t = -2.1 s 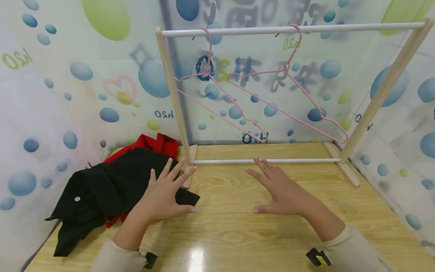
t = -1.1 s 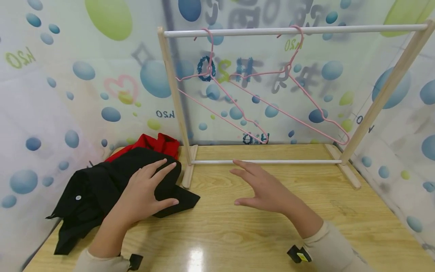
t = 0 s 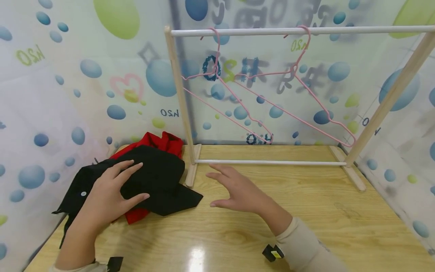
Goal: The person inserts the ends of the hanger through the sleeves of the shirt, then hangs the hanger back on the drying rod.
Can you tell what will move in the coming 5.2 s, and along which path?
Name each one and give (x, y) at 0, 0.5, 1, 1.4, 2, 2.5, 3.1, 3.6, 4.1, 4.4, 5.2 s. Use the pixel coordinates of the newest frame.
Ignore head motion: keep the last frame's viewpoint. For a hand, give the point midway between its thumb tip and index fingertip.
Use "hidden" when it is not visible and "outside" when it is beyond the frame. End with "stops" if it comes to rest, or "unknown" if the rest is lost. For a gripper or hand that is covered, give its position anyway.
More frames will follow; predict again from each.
black shirt: (126, 187) (126, 187) (126, 187) (126, 187) (126, 187) (125, 187) (126, 191) (123, 193) (121, 194) (123, 193) (130, 187)
left hand: (142, 181) (126, 182) (105, 181) (87, 180) (75, 187) (80, 192) (86, 193) (96, 189) (97, 188) (100, 184) (94, 179)
right hand: (205, 191) (194, 191) (181, 192) (173, 190) (161, 179) (155, 177) (155, 181) (143, 198) (145, 199) (152, 199) (160, 178)

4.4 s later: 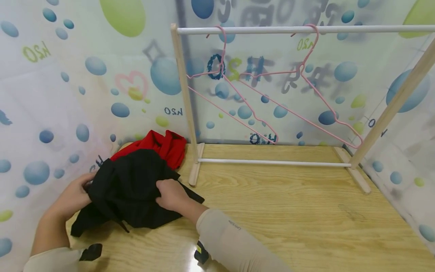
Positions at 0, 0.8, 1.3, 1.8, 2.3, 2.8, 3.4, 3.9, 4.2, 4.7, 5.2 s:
black shirt: (128, 192) (136, 186) (142, 181) (151, 180) (168, 180) (193, 180) (220, 182) (237, 181) (245, 181) stops
left hand: (104, 182) (98, 177) (97, 170) (104, 169) (118, 170) (140, 168) (171, 166) (189, 167) (199, 167) stops
right hand: (155, 197) (164, 176) (174, 165) (187, 163) (205, 161) (230, 157) (257, 154) (276, 151) (283, 149) (286, 156) (286, 161)

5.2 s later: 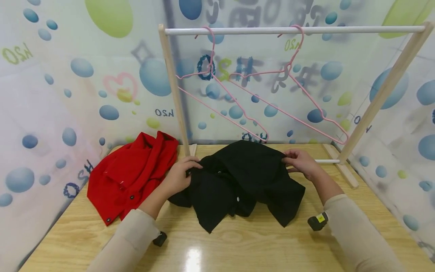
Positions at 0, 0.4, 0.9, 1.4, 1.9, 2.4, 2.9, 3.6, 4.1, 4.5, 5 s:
left hand: (192, 170) (191, 176) (187, 172) (184, 168) (177, 149) (179, 144) (187, 157) (186, 154) (187, 151) (193, 154) (192, 153)
right hand: (277, 159) (280, 159) (253, 199) (265, 183) (267, 156) (263, 143) (261, 154) (271, 162) (285, 148) (284, 152) (284, 156)

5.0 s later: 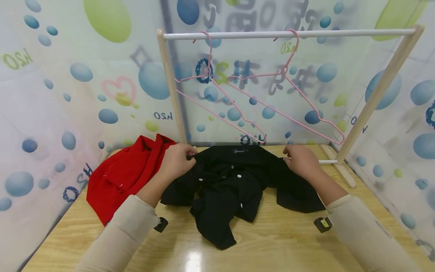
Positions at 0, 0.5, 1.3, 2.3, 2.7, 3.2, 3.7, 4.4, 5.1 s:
pink wire hanger: (284, 89) (284, 89) (284, 89) (285, 86) (294, 86) (299, 101) (302, 121) (286, 154) (263, 160)
left hand: (191, 155) (191, 152) (192, 147) (194, 145) (194, 145) (194, 145) (194, 145) (198, 145) (205, 148)
right hand: (282, 157) (284, 154) (306, 98) (302, 98) (312, 98) (321, 111) (323, 130) (309, 158) (284, 163)

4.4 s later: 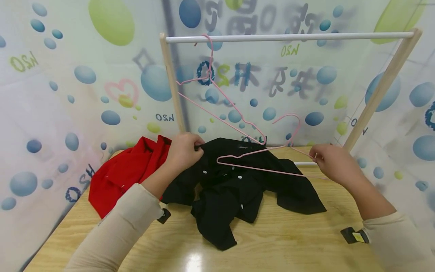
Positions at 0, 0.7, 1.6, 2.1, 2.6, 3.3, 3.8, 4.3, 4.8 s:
pink wire hanger: (286, 155) (264, 162) (234, 154) (233, 154) (230, 155) (225, 159) (222, 158) stops
left hand: (199, 145) (206, 149) (216, 156) (219, 172) (208, 146) (206, 152) (203, 149) stops
right hand: (309, 159) (285, 164) (253, 163) (250, 162) (247, 163) (243, 165) (254, 163) (267, 169) (268, 177)

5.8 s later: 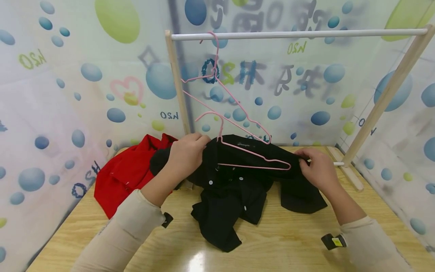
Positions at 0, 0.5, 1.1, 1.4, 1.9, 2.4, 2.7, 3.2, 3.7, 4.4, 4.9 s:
black shirt: (232, 185) (233, 185) (234, 187) (234, 188) (232, 188) (233, 190) (234, 190) (235, 190) (238, 192) (244, 193) (249, 193)
pink wire hanger: (222, 150) (222, 152) (230, 156) (231, 159) (224, 160) (230, 165) (234, 162) (238, 162) (244, 167) (260, 168) (273, 167)
left hand: (202, 143) (201, 147) (212, 153) (213, 156) (207, 156) (213, 161) (209, 159) (201, 159) (206, 162) (208, 161) (194, 150)
right hand: (295, 157) (287, 165) (257, 168) (247, 173) (268, 160) (257, 163) (263, 160) (271, 165) (280, 177) (298, 182) (312, 184)

